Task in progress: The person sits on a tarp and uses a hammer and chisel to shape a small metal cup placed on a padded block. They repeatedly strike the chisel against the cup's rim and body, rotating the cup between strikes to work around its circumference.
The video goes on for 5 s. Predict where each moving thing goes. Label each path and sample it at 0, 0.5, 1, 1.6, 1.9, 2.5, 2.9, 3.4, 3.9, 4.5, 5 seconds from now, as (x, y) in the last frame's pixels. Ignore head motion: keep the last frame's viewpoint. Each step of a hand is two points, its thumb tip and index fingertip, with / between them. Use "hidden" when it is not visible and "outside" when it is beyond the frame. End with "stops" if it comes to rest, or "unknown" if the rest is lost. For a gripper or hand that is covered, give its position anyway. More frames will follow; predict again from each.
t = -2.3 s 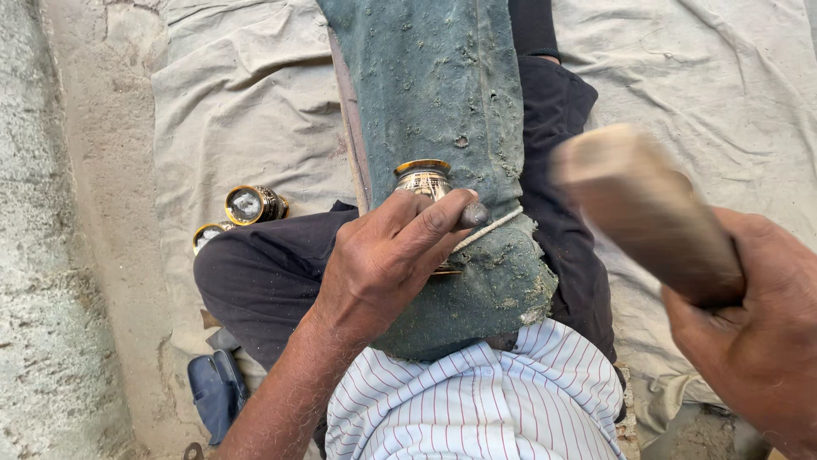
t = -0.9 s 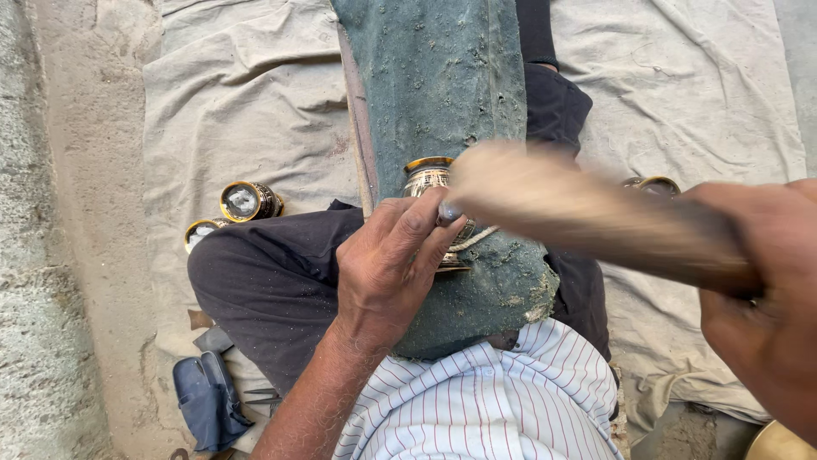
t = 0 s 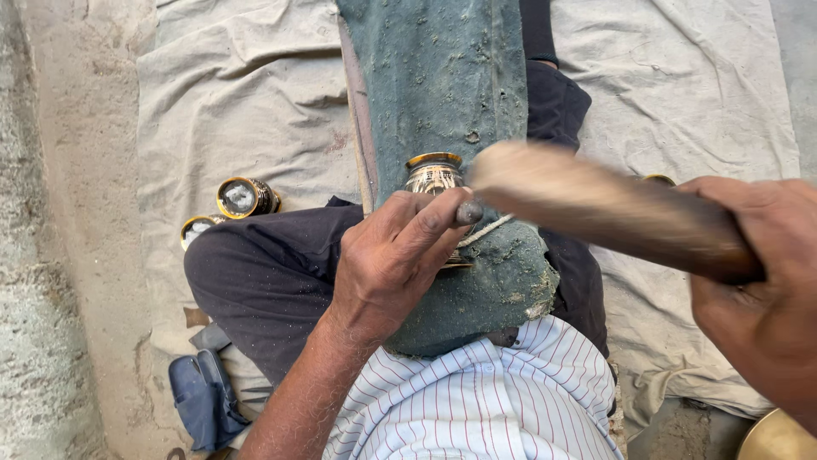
wooden mallet stick: (623, 215) (690, 153) (685, 157) (677, 187) (638, 219) (644, 159) (655, 189) (646, 168) (545, 173) (652, 191) (663, 253)
metal chisel: (466, 213) (426, 193) (453, 200) (464, 207) (470, 211) (431, 199) (444, 215) (452, 209) (437, 263) (469, 210) (501, 224)
left hand: (463, 231)/(464, 186) (447, 211)/(427, 177) (465, 216)/(451, 170) (467, 225)/(462, 180) (472, 232)/(468, 185) (459, 218)/(434, 180) (467, 221)/(447, 185) (467, 224)/(448, 192) (440, 279)/(434, 250) (475, 240)/(475, 208) (465, 241)/(494, 197)
right hand: (695, 252)/(697, 184) (762, 216)/(733, 207) (736, 236)/(712, 174) (749, 245)/(722, 182) (761, 246)/(741, 198) (742, 176)/(729, 138) outside/(768, 155) (742, 191)/(734, 130) (544, 287)/(534, 216) (595, 303)/(603, 234) (613, 347)/(646, 303)

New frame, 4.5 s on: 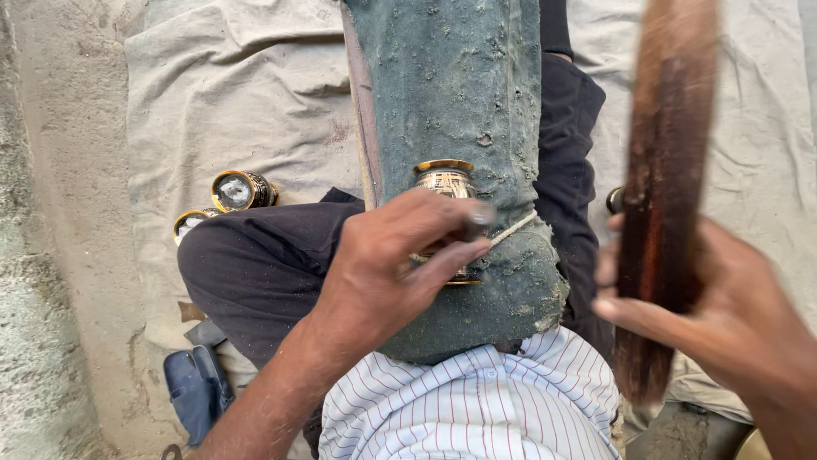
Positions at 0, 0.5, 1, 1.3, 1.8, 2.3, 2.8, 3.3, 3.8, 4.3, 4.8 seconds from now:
wooden mallet stick: (666, 198) (672, 261) (653, 264) (593, 280) (664, 279) (620, 255) (675, 225) (603, 266) (625, 267) (656, 217) (658, 220)
metal chisel: (477, 217) (511, 232) (504, 223) (496, 228) (510, 232) (467, 206) (493, 214) (481, 225) (484, 225) (464, 207) (480, 212)
left hand: (483, 248)/(484, 216) (472, 249)/(504, 204) (482, 246)/(500, 200) (477, 247)/(504, 198) (456, 246)/(506, 207) (471, 229)/(466, 190) (478, 240)/(489, 197) (478, 244)/(504, 187) (477, 237)/(495, 201) (470, 229)/(466, 180) (476, 233)/(481, 188)
right hand: (602, 311)/(612, 240) (616, 353)/(652, 310) (632, 340)/(666, 306) (616, 347)/(649, 313) (630, 335)/(666, 309) (642, 337)/(662, 296) (650, 324)/(681, 287) (646, 336)/(671, 299) (645, 345)/(669, 311) (678, 302)/(712, 254) (686, 312)/(710, 264)

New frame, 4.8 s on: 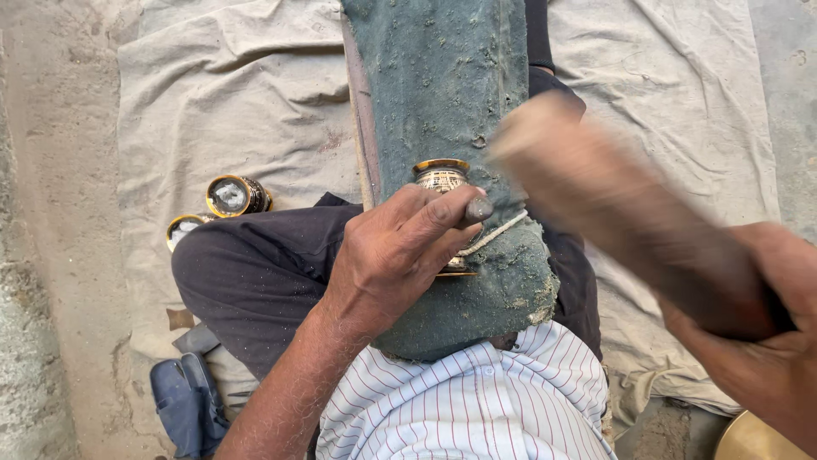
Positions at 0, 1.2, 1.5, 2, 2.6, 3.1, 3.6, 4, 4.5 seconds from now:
wooden mallet stick: (638, 220) (606, 222) (605, 232) (638, 221) (810, 151) (617, 182) (614, 178) (609, 200) (604, 177)
metal chisel: (475, 211) (442, 211) (444, 223) (460, 215) (427, 209) (435, 208) (438, 211) (444, 220) (413, 233)
left hand: (472, 232)/(476, 188) (459, 228)/(446, 190) (462, 232)/(449, 179) (463, 231)/(459, 189) (450, 227)/(438, 188) (459, 229)/(439, 191) (460, 230)/(443, 194) (462, 228)/(444, 206) (440, 246)/(424, 209)
right hand: (667, 306)/(687, 260) (687, 284)/(691, 230) (697, 288)/(704, 233) (705, 296)/(713, 248) (701, 296)/(745, 253) (745, 194)/(726, 140) (720, 206)/(710, 167) (723, 213)/(707, 162) (680, 246)/(681, 196)

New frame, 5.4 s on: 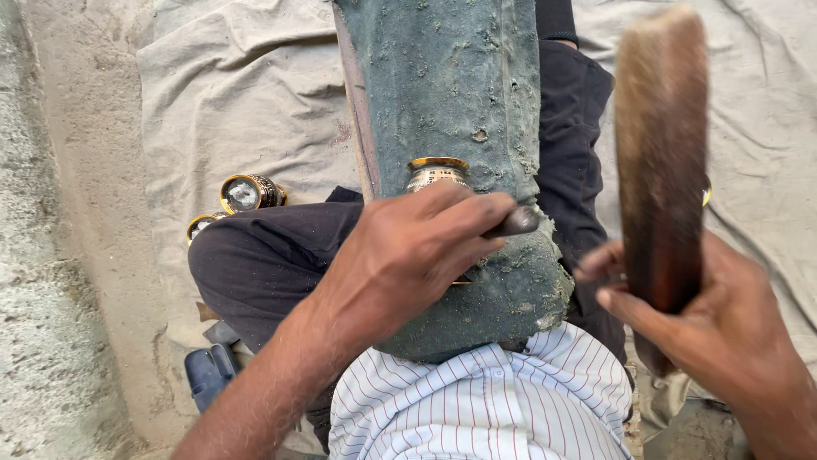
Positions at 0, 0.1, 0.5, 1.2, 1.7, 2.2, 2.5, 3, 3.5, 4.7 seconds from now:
wooden mallet stick: (664, 192) (687, 217) (669, 270) (696, 269) (615, 281) (651, 283) (715, 265) (727, 286) (606, 291) (728, 233)
metal chisel: (513, 222) (519, 213) (527, 225) (527, 227) (526, 230) (525, 243) (529, 223) (538, 230) (538, 235) (449, 194)
left hand: (495, 248)/(499, 212) (497, 244)/(499, 206) (475, 248)/(509, 208) (485, 243)/(521, 203) (487, 246)/(525, 211) (488, 244)/(530, 217) (497, 237)/(511, 210) (500, 242)/(526, 214) (496, 244)/(526, 218) (458, 230)/(446, 179)
right hand: (606, 300)/(607, 265) (611, 321)/(627, 289) (598, 338)/(646, 307) (623, 322)/(658, 302) (625, 341)/(654, 312) (604, 332)/(640, 313) (632, 351)/(672, 316) (616, 339)/(649, 320) (594, 354)/(630, 336) (623, 331)/(657, 290)

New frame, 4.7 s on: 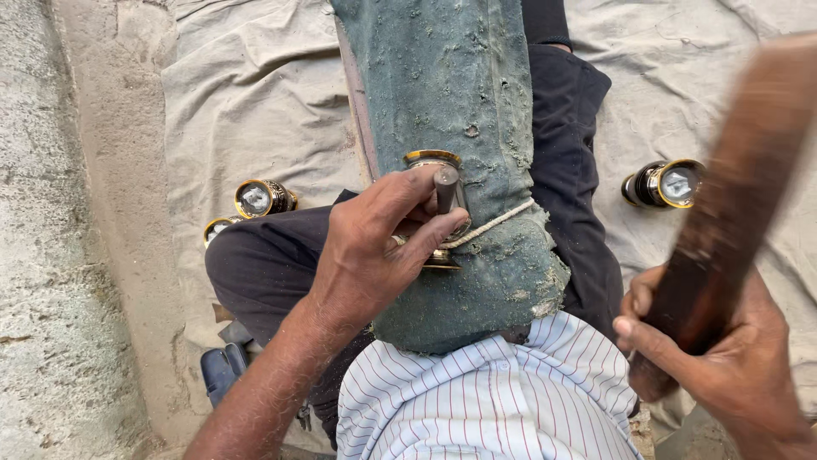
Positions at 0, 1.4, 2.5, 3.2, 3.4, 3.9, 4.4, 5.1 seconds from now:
wooden mallet stick: (728, 224) (653, 225) (641, 210) (631, 217) (631, 218) (742, 185) (646, 198) (711, 207)
metal chisel: (446, 189) (484, 214) (469, 205) (477, 207) (476, 208) (462, 207) (470, 206) (497, 200)
left hand: (456, 224)/(442, 175) (470, 234)/(481, 191) (467, 227)/(469, 179) (472, 227)/(476, 180) (474, 231)/(476, 183) (470, 219)/(474, 176) (473, 222)/(470, 183) (489, 228)/(488, 180)
right hand: (626, 325)/(659, 283) (687, 274)/(708, 218) (723, 253)/(728, 210) (720, 257)/(731, 201) (724, 260)/(733, 209) (718, 256)/(746, 237) (752, 229)/(748, 172) (795, 239)/(792, 177)

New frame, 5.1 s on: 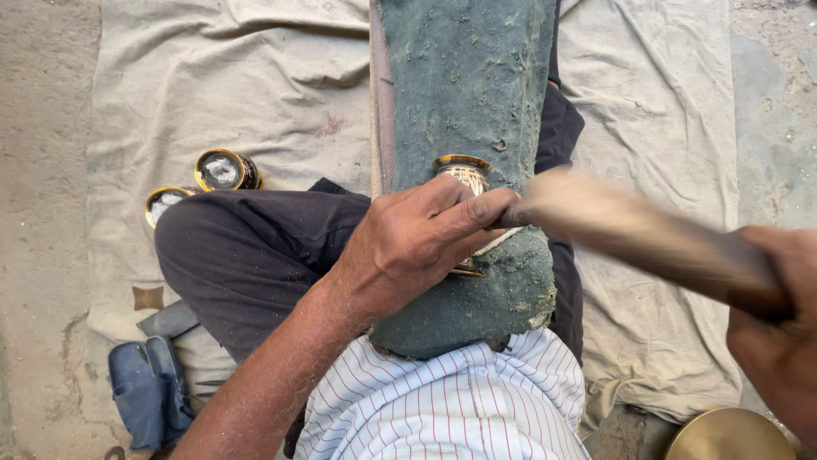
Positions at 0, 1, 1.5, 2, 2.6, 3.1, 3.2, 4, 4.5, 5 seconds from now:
wooden mallet stick: (661, 245) (704, 202) (750, 155) (766, 170) (719, 208) (642, 200) (668, 164) (657, 212) (535, 207) (599, 224)
metal chisel: (511, 215) (477, 203) (481, 205) (488, 211) (470, 212) (465, 201) (464, 202) (475, 210) (440, 271) (443, 287)
left hand: (493, 240)/(510, 195) (476, 227)/(474, 181) (481, 232)/(484, 184) (482, 233)/(493, 189) (476, 231)/(483, 189) (472, 222)/(468, 173) (472, 224)/(469, 177) (471, 231)/(480, 189) (416, 276)/(425, 254) (419, 287)/(434, 264)
right hand: (720, 280)/(725, 230) (723, 273)/(724, 224) (732, 262)/(725, 215) (732, 263)/(728, 227) (742, 265)/(730, 217) (761, 255)/(738, 202) (761, 252)/(733, 207) (720, 260)/(719, 212) (508, 301)/(512, 239) (538, 281)/(550, 247)

